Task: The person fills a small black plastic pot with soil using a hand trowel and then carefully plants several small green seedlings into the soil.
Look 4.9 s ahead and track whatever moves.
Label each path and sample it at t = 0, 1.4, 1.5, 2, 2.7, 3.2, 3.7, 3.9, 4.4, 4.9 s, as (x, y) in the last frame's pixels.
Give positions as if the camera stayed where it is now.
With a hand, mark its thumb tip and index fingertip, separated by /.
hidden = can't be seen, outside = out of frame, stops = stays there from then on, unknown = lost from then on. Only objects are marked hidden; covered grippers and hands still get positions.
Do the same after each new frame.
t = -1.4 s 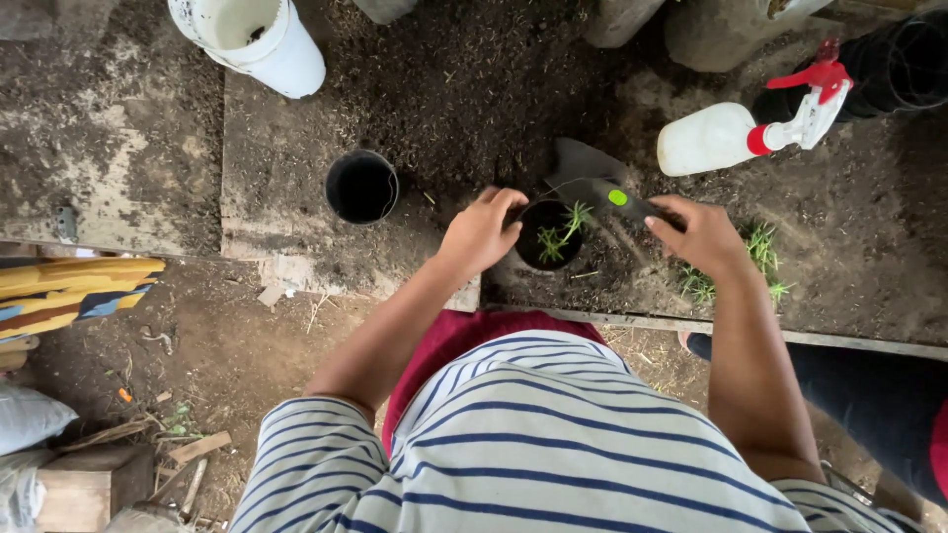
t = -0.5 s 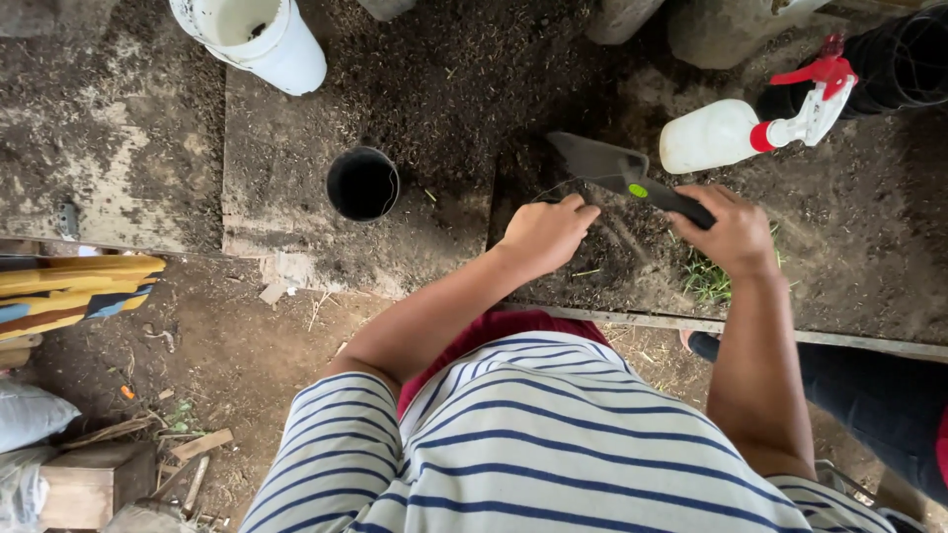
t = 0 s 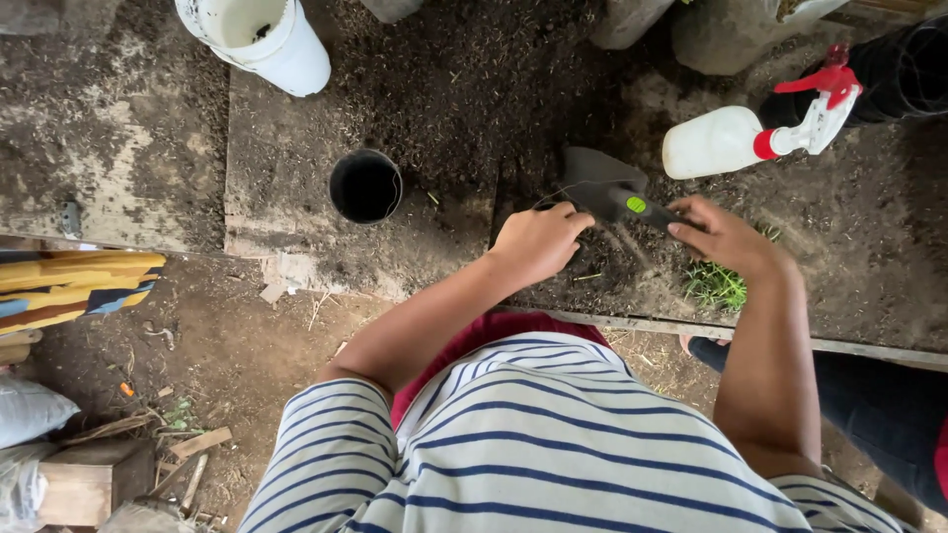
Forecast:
dark hand trowel with green dot: (625, 197) (658, 226) (655, 228) (639, 220) (611, 204) (614, 203) (631, 200) (657, 212) (700, 217) (703, 225)
left hand: (577, 244)/(590, 222) (560, 248)/(571, 234) (561, 246)/(573, 234) (527, 216)/(528, 194) (510, 244)/(526, 206) (517, 233)/(531, 209) (514, 258)/(510, 234) (525, 267)/(516, 233) (518, 232)/(523, 210) (531, 222)/(538, 200)
right hand: (672, 232)/(667, 215) (720, 253)/(721, 232) (717, 255)/(718, 238) (698, 255)/(688, 229) (659, 230)/(657, 217) (662, 235)/(660, 214) (677, 239)/(681, 219) (706, 253)/(711, 228) (749, 261)/(754, 234) (764, 264)/(763, 232)

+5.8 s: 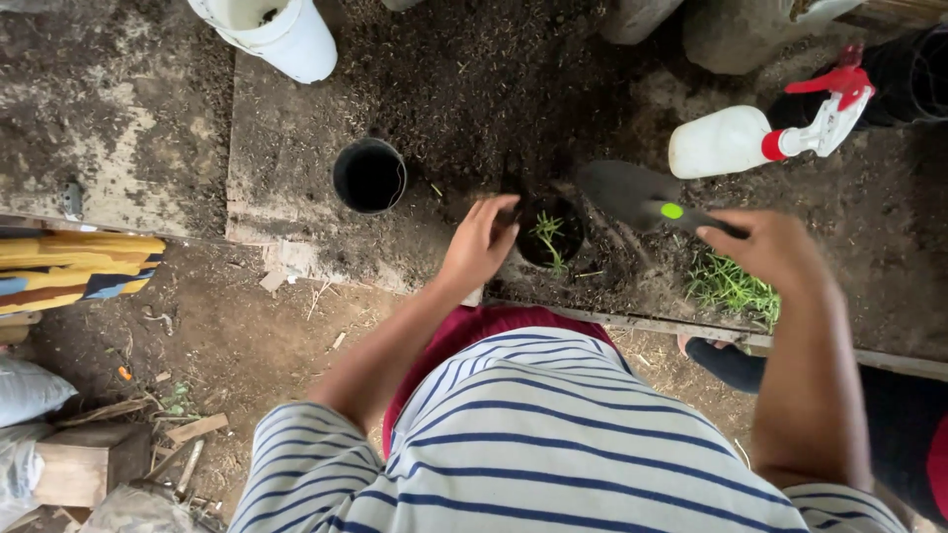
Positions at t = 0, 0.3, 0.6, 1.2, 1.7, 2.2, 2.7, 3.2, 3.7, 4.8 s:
dark hand trowel with green dot: (656, 204) (615, 186) (636, 187) (677, 214) (674, 215) (693, 223) (690, 220) (692, 220) (674, 225) (695, 277)
small black pot with green seedlings: (550, 234) (547, 234) (551, 226) (548, 227) (548, 225) (558, 215) (564, 212) stops
left hand: (513, 230)/(516, 199) (529, 276)/(509, 232) (529, 259)/(512, 218) (515, 205)/(526, 176) (534, 265)/(511, 220) (525, 215)/(518, 177) (532, 210)/(519, 166) (528, 211)/(514, 166) (528, 233)/(512, 193) (537, 230)/(516, 190)
right hand: (704, 242)/(712, 216) (658, 220)/(660, 206) (680, 225)/(686, 206) (724, 259)/(734, 234) (721, 260)/(728, 233) (749, 266)/(752, 236) (748, 258)/(750, 224) (752, 269)/(765, 225) (711, 268)/(727, 245) (751, 322)/(748, 293)

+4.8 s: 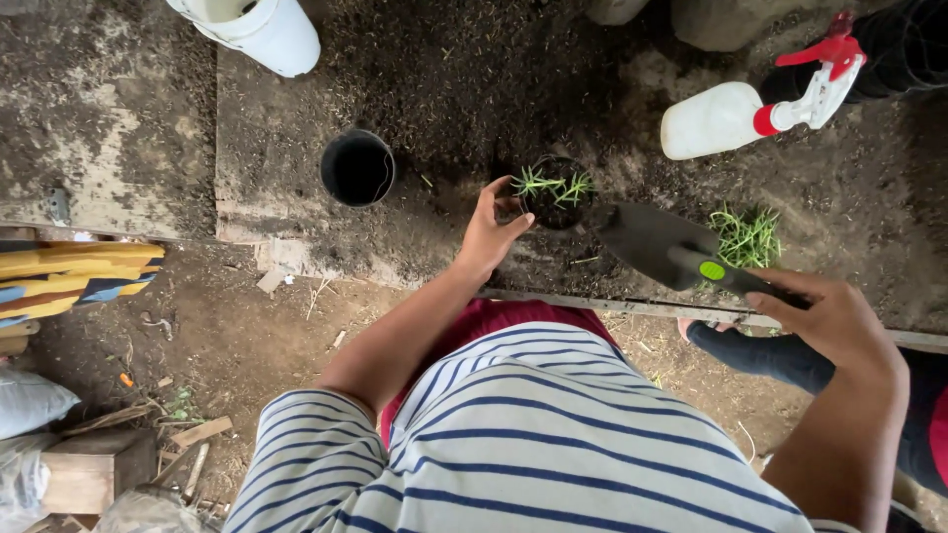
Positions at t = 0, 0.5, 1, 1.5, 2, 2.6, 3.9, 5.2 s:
dark hand trowel with green dot: (692, 259) (668, 250) (690, 205) (655, 175) (703, 250) (653, 237) (626, 167) (626, 167)
small black pot with green seedlings: (557, 194) (556, 197) (555, 196) (553, 194) (559, 192) (554, 193) (556, 199) (563, 223)
left hand: (531, 217)/(509, 178) (531, 218)/(507, 179) (527, 217)/(507, 179) (527, 216)/(504, 181) (533, 212)/(511, 173) (528, 217)/(505, 177) (522, 221)/(527, 208) (525, 214)/(528, 205)
right hand: (750, 302)/(747, 273) (733, 296)/(733, 255) (729, 249)/(743, 228) (696, 221)/(701, 205) (763, 302)/(764, 267) (715, 282)/(722, 246) (592, 176)/(581, 170) (605, 222)/(603, 215)

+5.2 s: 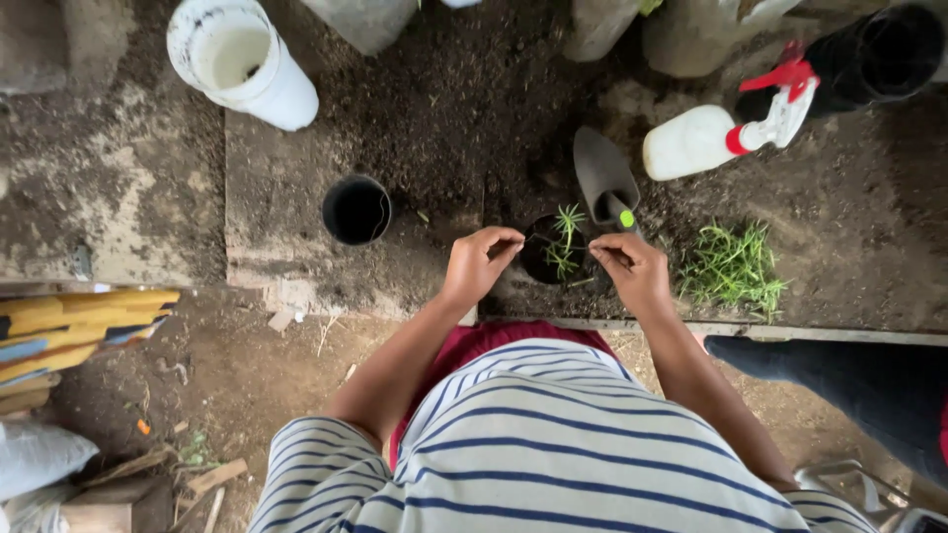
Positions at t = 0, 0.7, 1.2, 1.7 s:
small black pot with green seedlings: (555, 250) outside outside outside
left hand: (518, 244)/(521, 235) outside outside outside
right hand: (596, 247)/(593, 240) outside outside outside

